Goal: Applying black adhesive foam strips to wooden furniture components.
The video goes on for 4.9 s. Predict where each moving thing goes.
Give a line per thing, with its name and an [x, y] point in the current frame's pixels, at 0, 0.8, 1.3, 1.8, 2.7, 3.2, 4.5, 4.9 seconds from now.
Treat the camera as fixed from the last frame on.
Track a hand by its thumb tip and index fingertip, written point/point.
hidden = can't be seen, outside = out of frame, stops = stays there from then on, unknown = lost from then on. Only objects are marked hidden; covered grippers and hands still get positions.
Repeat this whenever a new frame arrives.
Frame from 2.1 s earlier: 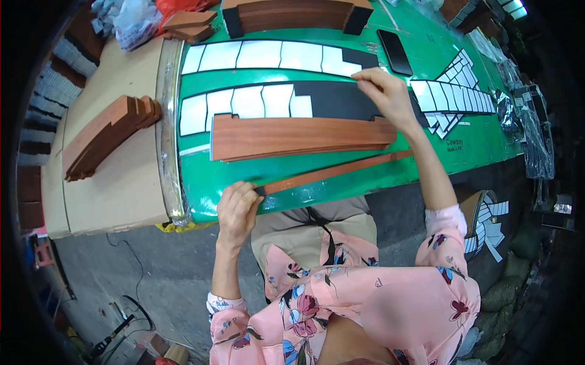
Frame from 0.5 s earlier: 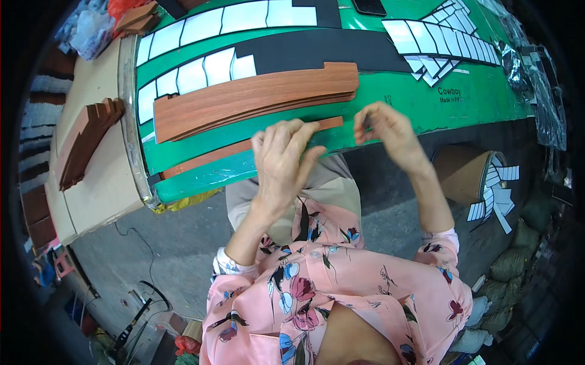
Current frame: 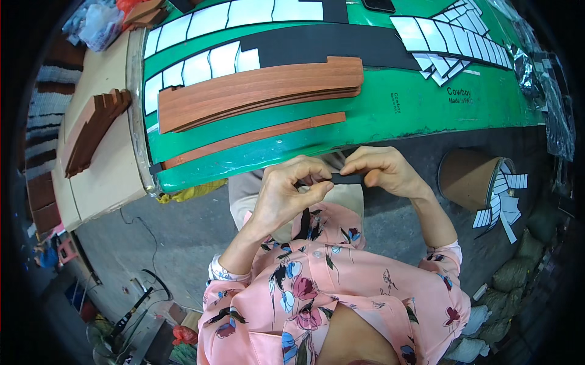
black foam pad: [347, 179] [339, 119] [323, 120] [323, 121] [327, 120] [327, 120] [342, 120] [341, 108]
left hand: [328, 186]/[326, 177] [313, 131]/[308, 119] [313, 130]/[308, 119] [315, 130]/[309, 118] [314, 130]/[311, 117] [313, 131]/[310, 118] [281, 154]/[289, 141] [168, 170]/[157, 163]
right hand: [353, 186]/[344, 169] [341, 130]/[340, 113] [334, 127]/[330, 113] unknown

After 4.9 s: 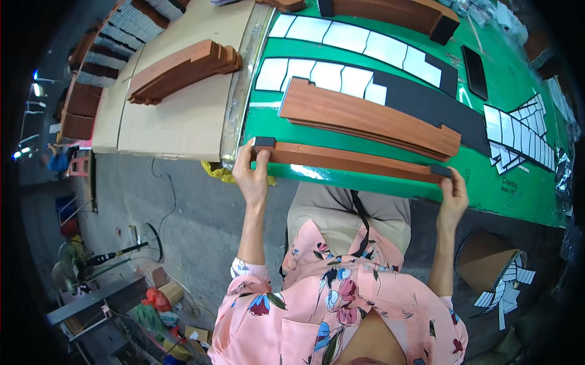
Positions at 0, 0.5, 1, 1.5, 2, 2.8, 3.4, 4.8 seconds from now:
curved wooden panel: [355, 160] [384, 120] [385, 121] [385, 124] [385, 122] [377, 157] [392, 159] [404, 157]
black foam pad: [264, 142] [292, 94] [295, 100] [293, 107] [292, 105] [303, 152] [301, 154] [312, 148]
black foam pad: [441, 171] [475, 141] [473, 143] [473, 145] [473, 145] [463, 161] [456, 171] [432, 171]
left hand: [265, 151]/[254, 139] [292, 106]/[278, 92] [296, 109]/[283, 91] [299, 118]/[297, 99] [300, 114]/[296, 96] [303, 160]/[298, 146] [292, 157]/[292, 148] [305, 155]/[303, 143]
right hand: [445, 179]/[447, 168] [472, 151]/[478, 138] [473, 152]/[479, 138] [471, 154]/[477, 141] [471, 152]/[477, 139] [441, 175]/[444, 164] [308, 164]/[311, 151] [322, 157]/[320, 146]

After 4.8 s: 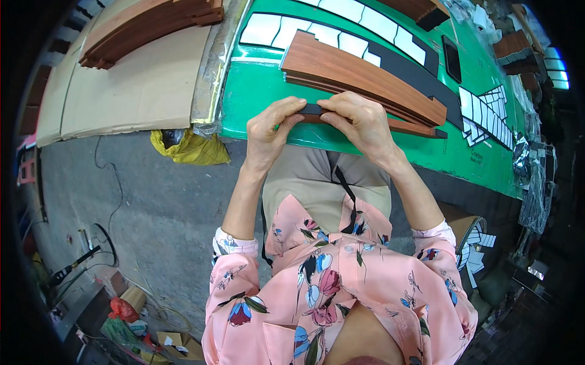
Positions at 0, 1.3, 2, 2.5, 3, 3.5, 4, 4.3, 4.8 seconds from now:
curved wooden panel: [391, 125] [387, 129] [382, 125] [365, 128] [375, 80] [377, 86] stops
curved wooden panel: [133, 20] [133, 20] [133, 20] [133, 20] [133, 20] [140, 18] [186, 61] [310, 131] [382, 130]
black foam pad: [312, 109] hidden [292, 115] [281, 109] hidden hidden hidden hidden hidden
left hand: [300, 118]/[301, 103] [291, 131]/[304, 116] [296, 126]/[297, 110] [277, 123]/[271, 106] [272, 46]/[268, 31] [138, 25]/outside [186, 61]/[197, 37] [315, 138]/[328, 126] [331, 127]/[340, 97]
right hand: [325, 119]/[323, 106] [324, 141]/[316, 117] [364, 138]/[368, 119] [433, 151]/[437, 141] [444, 121]/[448, 114] [450, 145]/[451, 136] [424, 134]/[431, 123] [378, 169]/[385, 158] [421, 153]/[425, 142]

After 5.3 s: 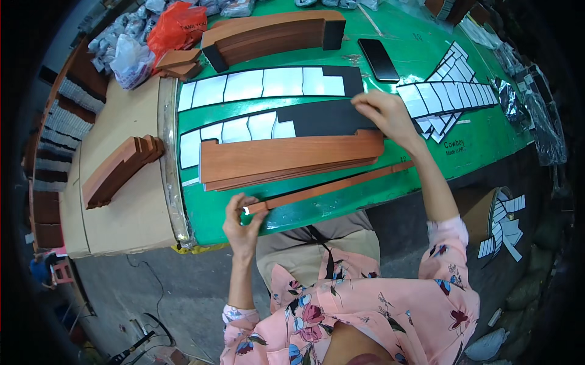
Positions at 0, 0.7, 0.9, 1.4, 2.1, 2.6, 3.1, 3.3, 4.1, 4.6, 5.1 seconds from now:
curved wooden panel: [331, 186] [337, 188] [337, 191] [277, 202] [281, 203] stops
black foam pad: hidden [324, 70] [329, 68] [401, 122] [364, 190] [352, 191] [350, 191] [349, 191] [359, 190] stops
left hand: [264, 213]/[240, 194] [279, 214]/[263, 205] [278, 214]/[264, 205] [201, 217]/[192, 205] [341, 201]/[338, 188] [343, 200]/[339, 189] [344, 199]/[339, 189] [344, 199]/[339, 189] [343, 197]/[345, 190] [340, 197]/[347, 191] [344, 198]/[355, 191]
right hand: [360, 109]/[357, 102] [334, 79]/[335, 76] [340, 69]/[340, 66] [398, 121]/[388, 116] [366, 196]/[367, 184] [359, 198]/[357, 185] [358, 198]/[356, 185] [357, 198]/[356, 186] [366, 197]/[367, 181] [367, 195]/[367, 184] [367, 186]/[360, 174]

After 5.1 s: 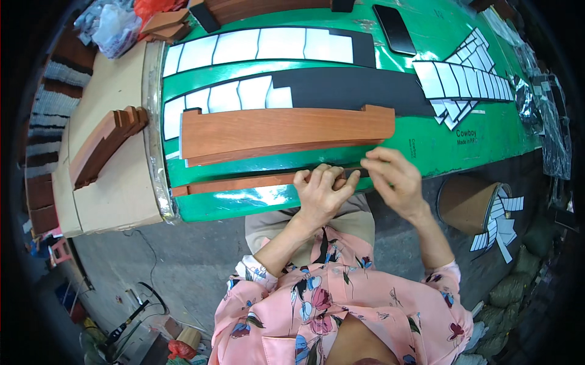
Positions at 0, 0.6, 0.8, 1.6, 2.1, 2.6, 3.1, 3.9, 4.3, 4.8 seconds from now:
curved wooden panel: [272, 180] [280, 169] [280, 169] [334, 175] [323, 186] [324, 189] [324, 185] [352, 166] [350, 163] [340, 164]
black foam pad: [358, 172] [369, 166] [369, 166] [393, 155] [389, 164] [394, 166] [399, 159] [441, 159] [446, 151] [446, 148]
black foam pad: hidden [282, 82] [284, 77] [267, 182] [268, 199] [269, 201] [267, 197] [261, 201] hidden hidden
left hand: [343, 179]/[356, 173] [320, 215]/[328, 214] [216, 193]/[205, 187] [265, 191]/[252, 177] [272, 203]/[260, 191] [276, 205]/[263, 192] [274, 199]/[263, 188] [253, 202]/[251, 196] [252, 206]/[247, 202] [247, 207]/[239, 202]
right hand: [371, 170]/[365, 156] [292, 84]/[295, 80] [293, 79]/[296, 78] [275, 189]/[267, 173] [279, 203]/[270, 192] [280, 206]/[271, 194] [278, 203]/[270, 194] [277, 212]/[269, 202] [275, 216]/[266, 204] [271, 219]/[260, 204]

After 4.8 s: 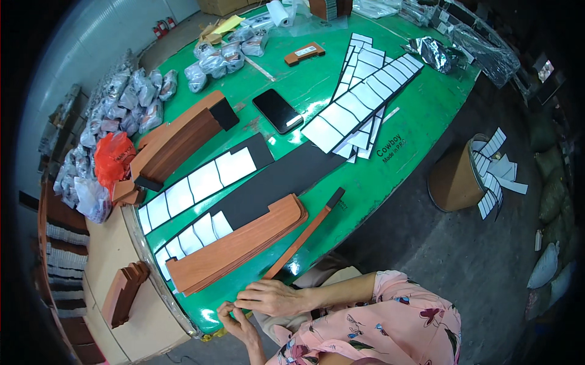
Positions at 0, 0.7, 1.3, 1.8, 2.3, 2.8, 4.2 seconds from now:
curved wooden panel: [296, 245] [289, 254] [254, 259] [235, 236] [227, 242] stops
curved wooden panel: [113, 294] [113, 294] [113, 294] [113, 294] [114, 306] [245, 302] [264, 270]
black foam pad: [335, 197] [322, 206] [305, 211] hidden hidden hidden hidden
black foam pad: hidden [246, 302] [195, 282] hidden hidden hidden hidden
left hand: [238, 308]/[231, 306] [241, 302]/[240, 296] [200, 301]/[192, 295] [132, 290]/[125, 281] [120, 307]/[108, 292] [265, 295]/[261, 280] [241, 301]/[229, 295]
right hand: [254, 310]/[240, 303] [339, 194]/[336, 184] [337, 189]/[334, 172] [317, 178]/[313, 167] [321, 183]/[317, 173] [224, 202]/[219, 200] [234, 290]/[228, 286]

